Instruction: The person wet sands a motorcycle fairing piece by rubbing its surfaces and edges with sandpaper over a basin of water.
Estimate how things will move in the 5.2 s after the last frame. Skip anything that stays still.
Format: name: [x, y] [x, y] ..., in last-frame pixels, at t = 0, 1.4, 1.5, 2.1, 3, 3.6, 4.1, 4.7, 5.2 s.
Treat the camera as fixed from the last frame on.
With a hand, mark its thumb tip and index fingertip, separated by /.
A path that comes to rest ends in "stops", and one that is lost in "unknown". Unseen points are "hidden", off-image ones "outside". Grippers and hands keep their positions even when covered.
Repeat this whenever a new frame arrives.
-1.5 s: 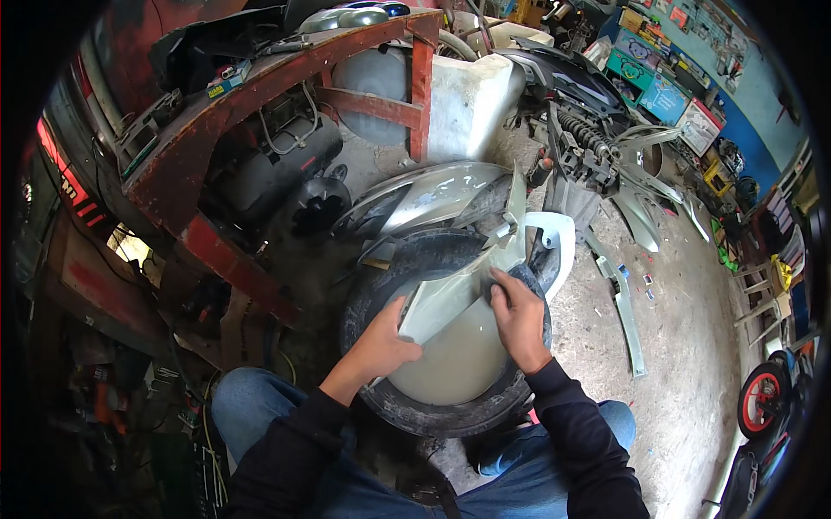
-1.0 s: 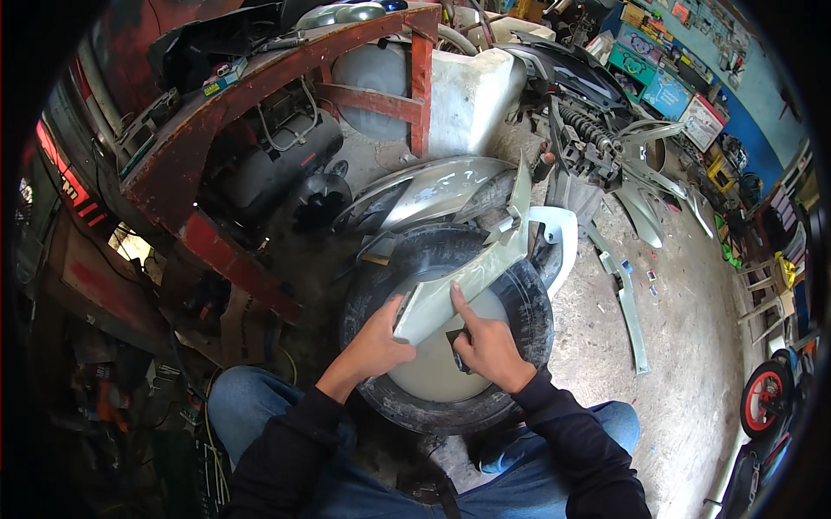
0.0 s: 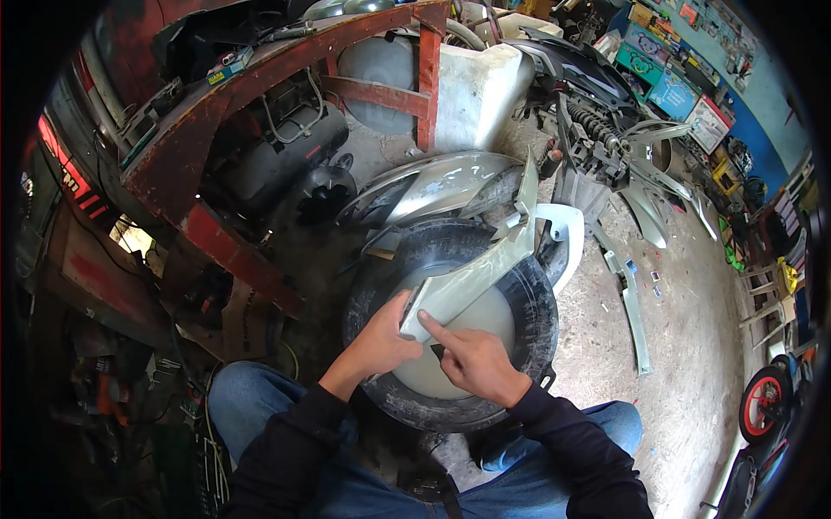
small dark sandpaper piece: [439, 352] [446, 343] [446, 343] [468, 321] [470, 327] [477, 280] [450, 302] [470, 281] [479, 272]
left hand: [418, 342]/[426, 301] [420, 341]/[428, 299] [421, 341]/[429, 298] [413, 333]/[417, 294] [422, 333]/[421, 305] [437, 310]/[441, 305] [438, 346]/[433, 339] stops
right hand: [452, 351]/[427, 307] [457, 341]/[435, 297] [457, 341]/[434, 297] [471, 323]/[467, 298] [466, 318]/[459, 310] [475, 284]/[459, 269] [448, 323]/[443, 304] [470, 298]/[464, 284] [476, 289]/[473, 276]

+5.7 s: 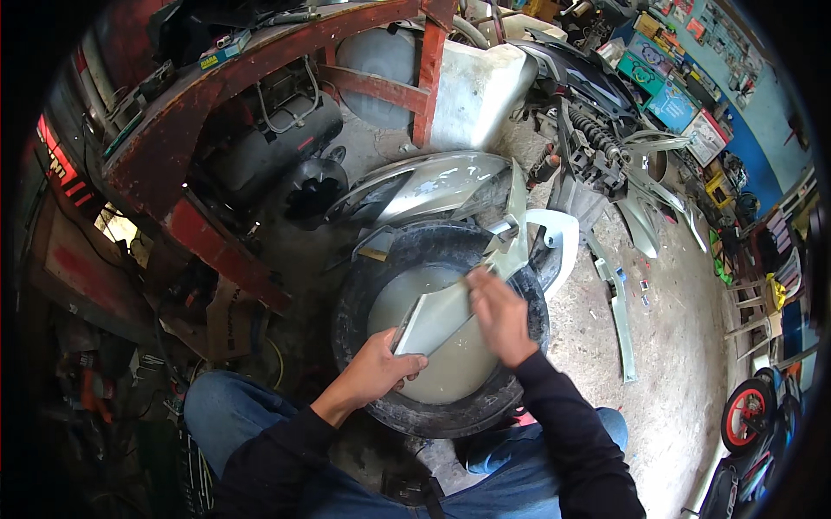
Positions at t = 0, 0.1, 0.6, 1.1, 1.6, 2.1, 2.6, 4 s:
small dark sandpaper piece: [479, 272] [460, 285] [449, 302] [451, 315] [461, 291] [479, 292] [453, 303] [458, 287]
left hand: [427, 356]/[422, 349] [424, 355]/[420, 348] [434, 357]/[427, 346] [435, 361]/[432, 346] [435, 353]/[432, 333] stops
right hand: [471, 297]/[468, 278] [458, 310]/[454, 292] [441, 332]/[436, 312] [444, 336]/[439, 318] [473, 296]/[464, 286] [477, 289]/[477, 277] [446, 326]/[445, 307] [444, 313]/[444, 305]

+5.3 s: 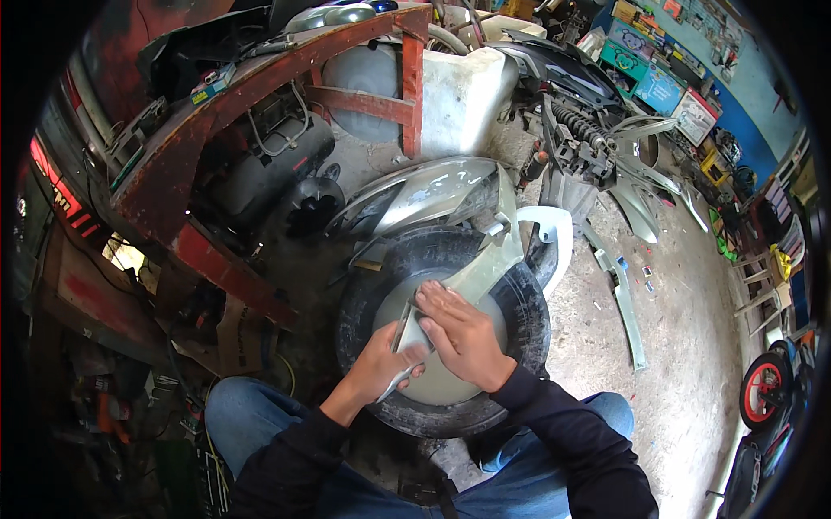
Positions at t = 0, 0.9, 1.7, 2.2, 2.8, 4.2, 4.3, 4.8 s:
small dark sandpaper piece: [426, 293] [494, 261] [449, 291] hidden hidden [439, 325] [425, 355] [423, 349]
left hand: [428, 339]/[430, 339] [419, 363]/[414, 355] [428, 345]/[421, 347] [342, 291]/[429, 311] [344, 272]/[443, 292] [416, 305]/[447, 299] stops
right hand: [436, 308]/[431, 287] [484, 272]/[481, 261] [448, 314]/[445, 295] [416, 333]/[402, 308] [417, 364]/[405, 337] [453, 355]/[440, 331] [457, 354]/[440, 332] [439, 362]/[427, 338]

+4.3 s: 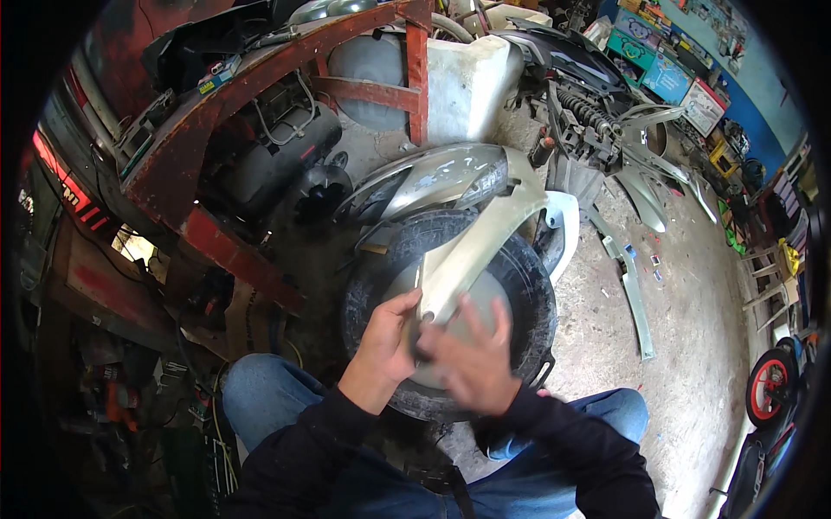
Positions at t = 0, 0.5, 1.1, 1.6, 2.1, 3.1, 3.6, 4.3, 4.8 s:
long pale silver fairing piece: [474, 250] [470, 252] [467, 251] [465, 250] [461, 264] [444, 274] [457, 267] stops
small dark sandpaper piece: [425, 335] [423, 329] [452, 276] [471, 256] [455, 278] [452, 269] [468, 265] [438, 302] [420, 339]
left hand: [413, 286]/[444, 279] [415, 289]/[442, 281] [407, 291]/[432, 283] [403, 299]/[424, 298] [407, 308]/[424, 335] [387, 324]/[402, 344] [407, 309]/[421, 332] [411, 299]/[428, 318] [411, 296]/[431, 308]
right hand: [457, 334]/[439, 311] [439, 342]/[426, 317] [444, 326]/[434, 303] [462, 303]/[452, 280] [471, 298]/[462, 275] [474, 274]/[468, 258] [469, 292]/[463, 273] [463, 299]/[454, 281] [444, 334]/[427, 313]

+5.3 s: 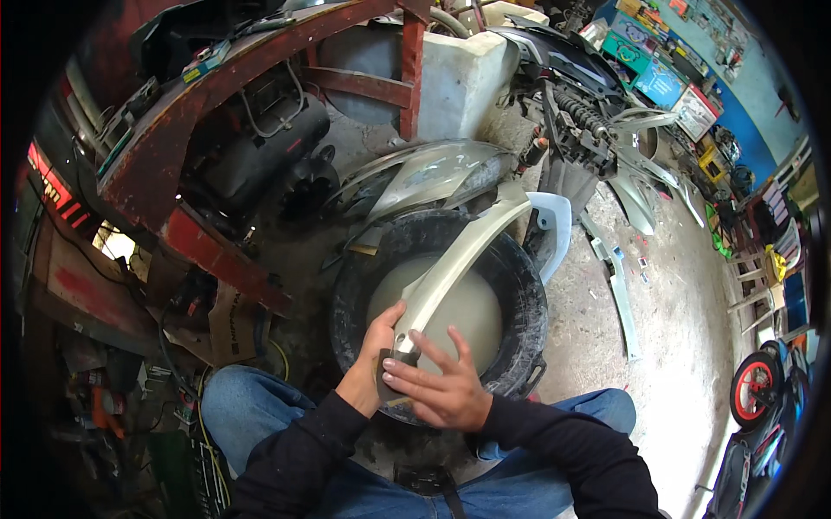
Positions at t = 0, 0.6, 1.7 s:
small dark sandpaper piece: [396, 367] [436, 287] [455, 286]
left hand: [402, 296]/[423, 309] [416, 330]/[415, 330] [433, 340]/[424, 288]
right hand: [423, 373]/[400, 359] [465, 289]/[453, 268] [479, 288]/[472, 266]

